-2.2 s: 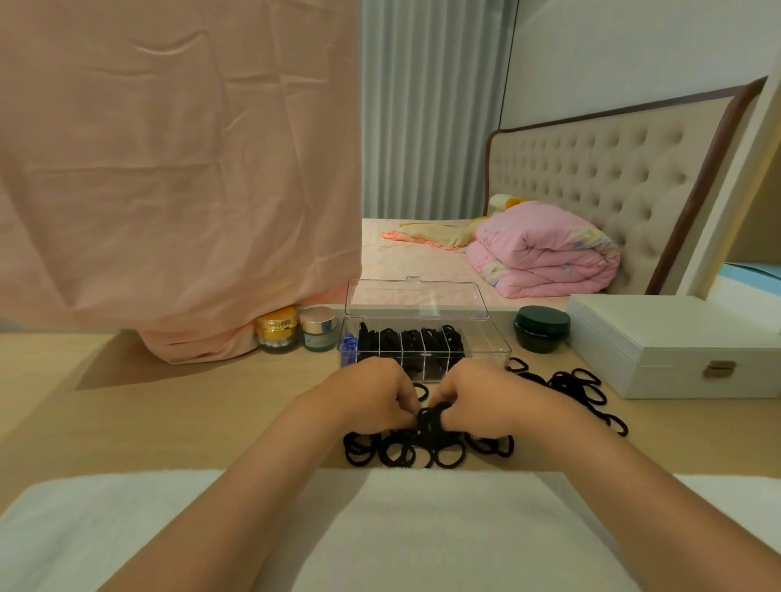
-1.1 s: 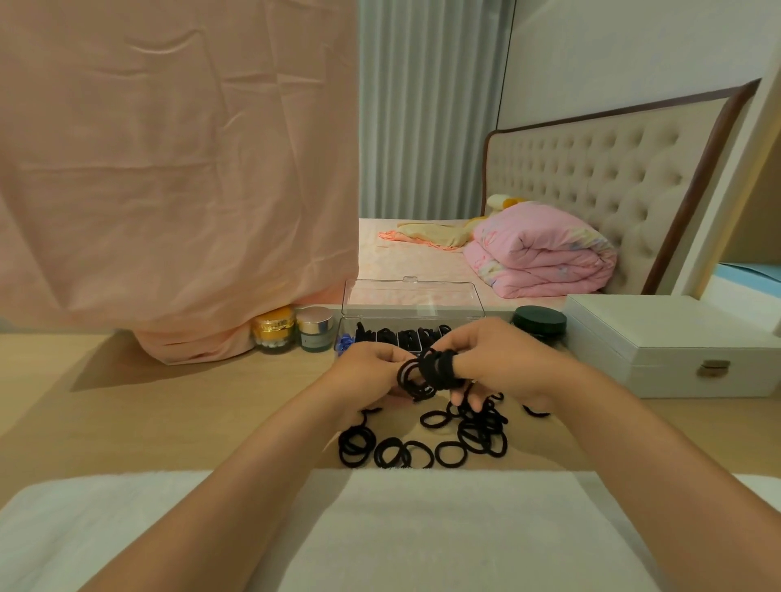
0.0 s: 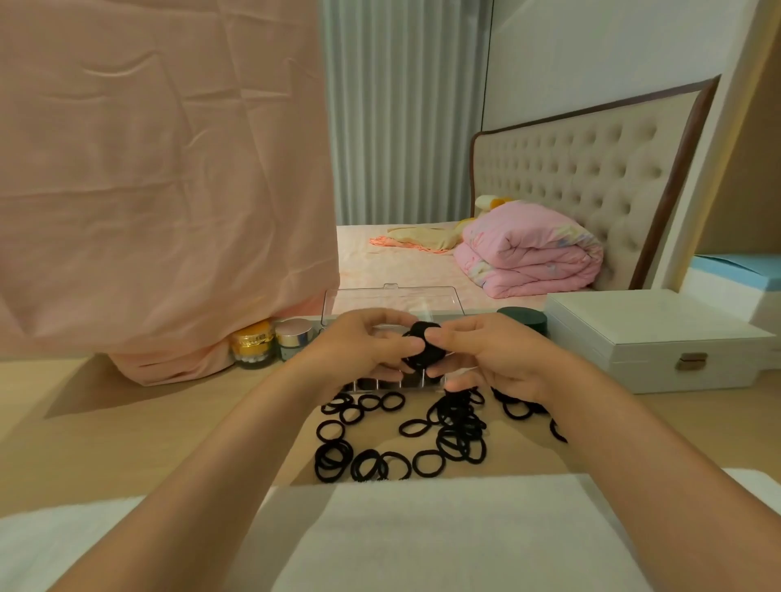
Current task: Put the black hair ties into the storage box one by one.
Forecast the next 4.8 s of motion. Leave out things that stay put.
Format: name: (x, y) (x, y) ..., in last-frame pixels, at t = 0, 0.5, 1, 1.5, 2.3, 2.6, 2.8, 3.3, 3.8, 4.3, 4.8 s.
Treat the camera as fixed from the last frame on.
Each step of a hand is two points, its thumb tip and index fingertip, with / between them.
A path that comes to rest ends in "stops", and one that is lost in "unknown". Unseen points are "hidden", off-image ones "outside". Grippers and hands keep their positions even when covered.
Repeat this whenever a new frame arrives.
bunch of black hair ties: (422, 345) (449, 310) (424, 334) (420, 339) (420, 341) (420, 341) (420, 341) hidden hidden hidden hidden
left hand: (420, 346)/(420, 325) (414, 320)/(418, 314) (413, 341)/(418, 310) (433, 350)/(426, 319) (430, 354)/(424, 321) (430, 355)/(420, 311) (429, 355)/(426, 315) (437, 359)/(436, 338) (443, 368)/(439, 336) (436, 360)/(431, 317) (369, 353)/(381, 347)
right hand: (425, 336)/(416, 344) (447, 309)/(453, 305) (425, 332)/(433, 332) (434, 327)/(421, 332) (455, 317)/(430, 304) (439, 358)/(417, 351) (426, 349)/(423, 357) (448, 350)/(437, 342) (445, 340)/(439, 350) (435, 356)/(424, 359) (411, 342)/(383, 346)

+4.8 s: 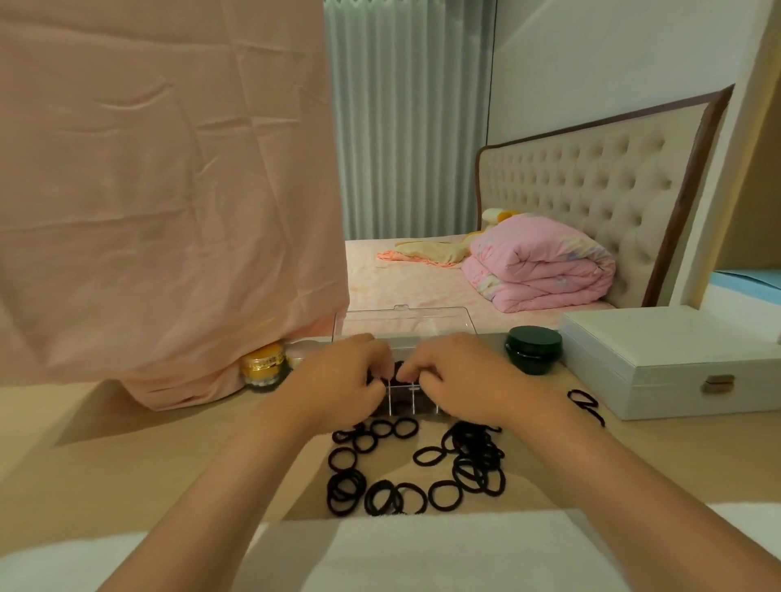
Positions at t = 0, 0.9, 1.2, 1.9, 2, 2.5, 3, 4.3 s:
bunch of black hair ties: hidden (406, 418) (420, 429) (420, 446) (420, 441) (425, 458) (391, 440) (371, 407)
left hand: (380, 378)/(393, 373) (337, 424)/(344, 427) (337, 446)/(347, 450) (332, 456)/(354, 451) (329, 457)/(348, 454) (345, 451)/(354, 462) (341, 472)/(363, 458) (366, 402)/(384, 401)
right hand: (424, 367)/(394, 371) (408, 403)/(394, 408) (420, 434)/(415, 433) (416, 435)/(396, 446) (419, 432)/(401, 439) (416, 452)/(411, 453) (391, 430)/(358, 422) (381, 402)/(371, 396)

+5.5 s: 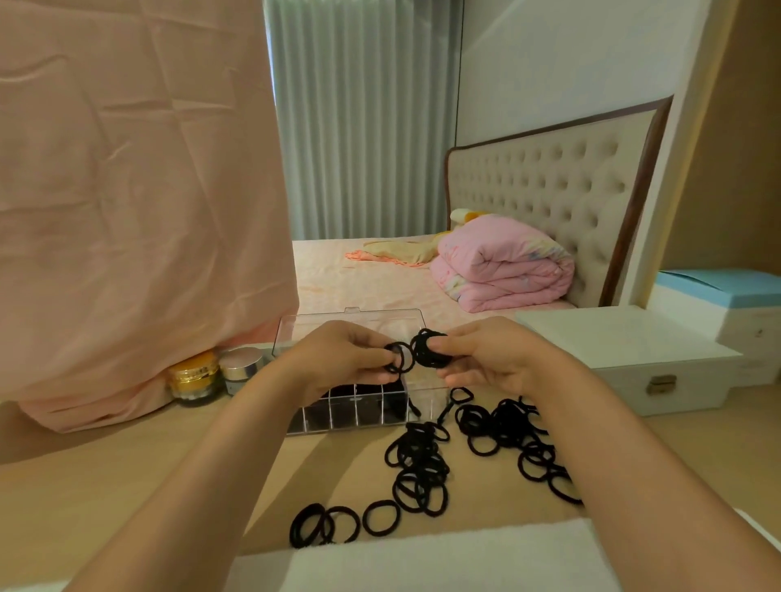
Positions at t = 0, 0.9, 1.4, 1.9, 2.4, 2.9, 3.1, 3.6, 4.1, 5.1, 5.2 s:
bunch of black hair ties: (426, 349) (401, 346) (407, 351) (406, 373) (400, 378) hidden hidden hidden hidden hidden hidden
bunch of black hair ties: hidden hidden hidden hidden hidden hidden (467, 419) (455, 440) (461, 434) (434, 427) (439, 425)
left hand: (393, 362)/(401, 356) (399, 352)/(407, 338) (387, 362)/(390, 332) (398, 382)/(406, 344) (405, 385)/(403, 341) (419, 384)/(417, 335) (430, 379)/(441, 377) (401, 435)/(425, 428) (399, 448)/(405, 445) (383, 460)/(396, 451) (379, 458)/(391, 444)
right hand: (426, 347)/(425, 353) (406, 350)/(404, 349) (407, 347)/(414, 353) (411, 374)/(419, 369) (423, 371)/(401, 375) (475, 404)/(443, 395) (479, 414)/(444, 403) (454, 436)/(426, 430) (459, 433)/(442, 439) (419, 427)/(415, 439) (429, 423)/(409, 429)

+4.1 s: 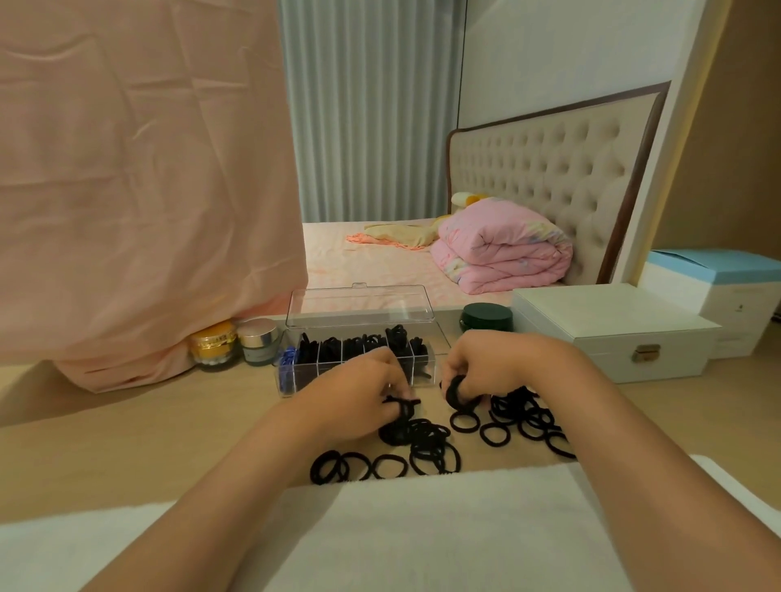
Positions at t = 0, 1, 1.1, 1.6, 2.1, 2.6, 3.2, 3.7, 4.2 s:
bunch of black hair ties: (461, 393) (438, 386) (442, 384) (406, 392) (395, 379) (379, 387) (368, 409) (372, 386) (406, 329)
left hand: (406, 405)/(411, 402) (391, 416)/(402, 409) (387, 414)/(397, 403) (391, 394)/(391, 390) (391, 363)/(402, 369) (378, 404)/(385, 367) (324, 451)/(349, 446) (331, 412)/(333, 412) (397, 321)/(404, 321)
right hand: (460, 393)/(445, 398) (424, 385)/(420, 396) (433, 382)/(414, 388) (416, 379)/(387, 382) (396, 376)/(395, 375) (378, 386)/(372, 375) (372, 408)/(364, 402) (375, 384)/(367, 381) (412, 326)/(409, 330)

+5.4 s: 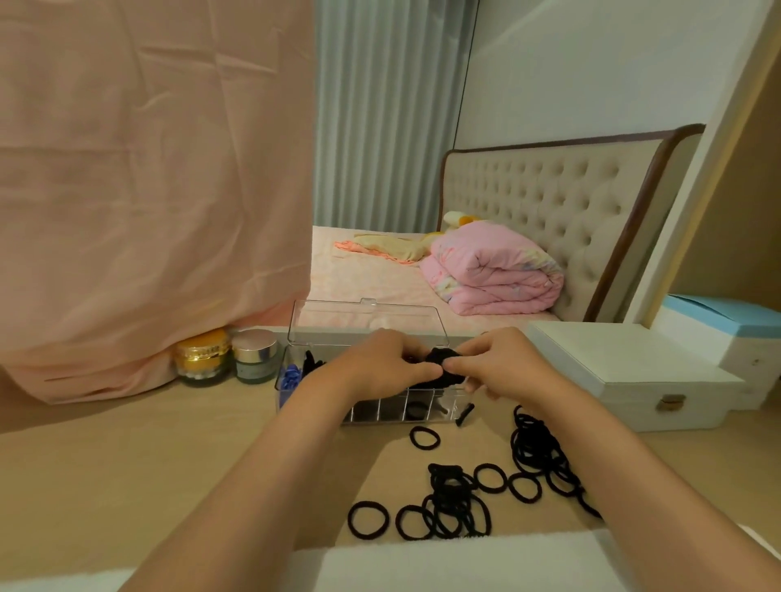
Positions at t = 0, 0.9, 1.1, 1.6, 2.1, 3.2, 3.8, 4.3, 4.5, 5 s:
bunch of black hair ties: (442, 366) (432, 375) (421, 373) (431, 376) (423, 375) (439, 378) hidden hidden hidden hidden
bunch of black hair ties: hidden hidden hidden hidden hidden (487, 446) (478, 455) (477, 477) (474, 503) (457, 474)
left hand: (440, 364)/(443, 362) (434, 378)/(442, 365) (414, 355)/(425, 343) (405, 368)/(420, 363) (400, 353)/(419, 351) (455, 480)/(468, 457) (441, 448)/(450, 446) (422, 456)/(447, 452) (429, 471)/(449, 463) (405, 440)/(425, 435)
right hand: (445, 362)/(446, 360) (453, 360)/(437, 353) (451, 376)/(441, 389) (458, 355)/(433, 366) (445, 363)/(432, 375) (488, 450)/(494, 458) (483, 447)/(465, 449) (467, 476)/(460, 479) (468, 494)/(459, 487) (455, 475)/(438, 463)

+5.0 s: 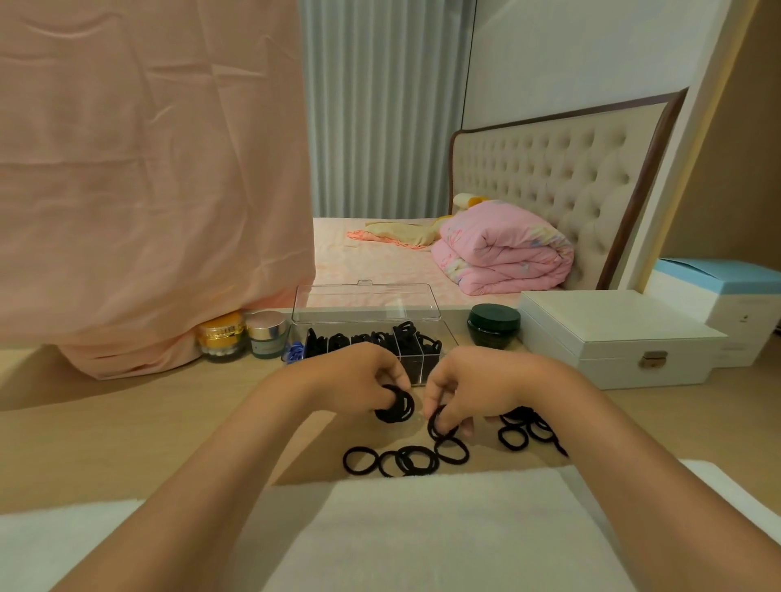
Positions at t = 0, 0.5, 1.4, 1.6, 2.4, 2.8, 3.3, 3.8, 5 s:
bunch of black hair ties: (442, 424) (448, 410) (417, 440) (425, 448) (411, 383) (415, 376) (425, 332) (456, 310) (432, 343)
left hand: (394, 396)/(413, 392) (384, 407)/(395, 399) (389, 400)/(399, 391) (383, 400)/(394, 390) (405, 380)/(418, 382) (414, 371)/(429, 367) (422, 329)/(423, 317) (438, 310)/(444, 305) (440, 351)/(434, 316)
right hand: (440, 424)/(425, 416) (441, 416)/(426, 416) (413, 434)/(393, 422) (422, 443)/(410, 436) (417, 378)/(405, 377) (419, 371)/(411, 368) (429, 326)/(421, 334) (459, 309)/(456, 306) (447, 343)/(443, 359)

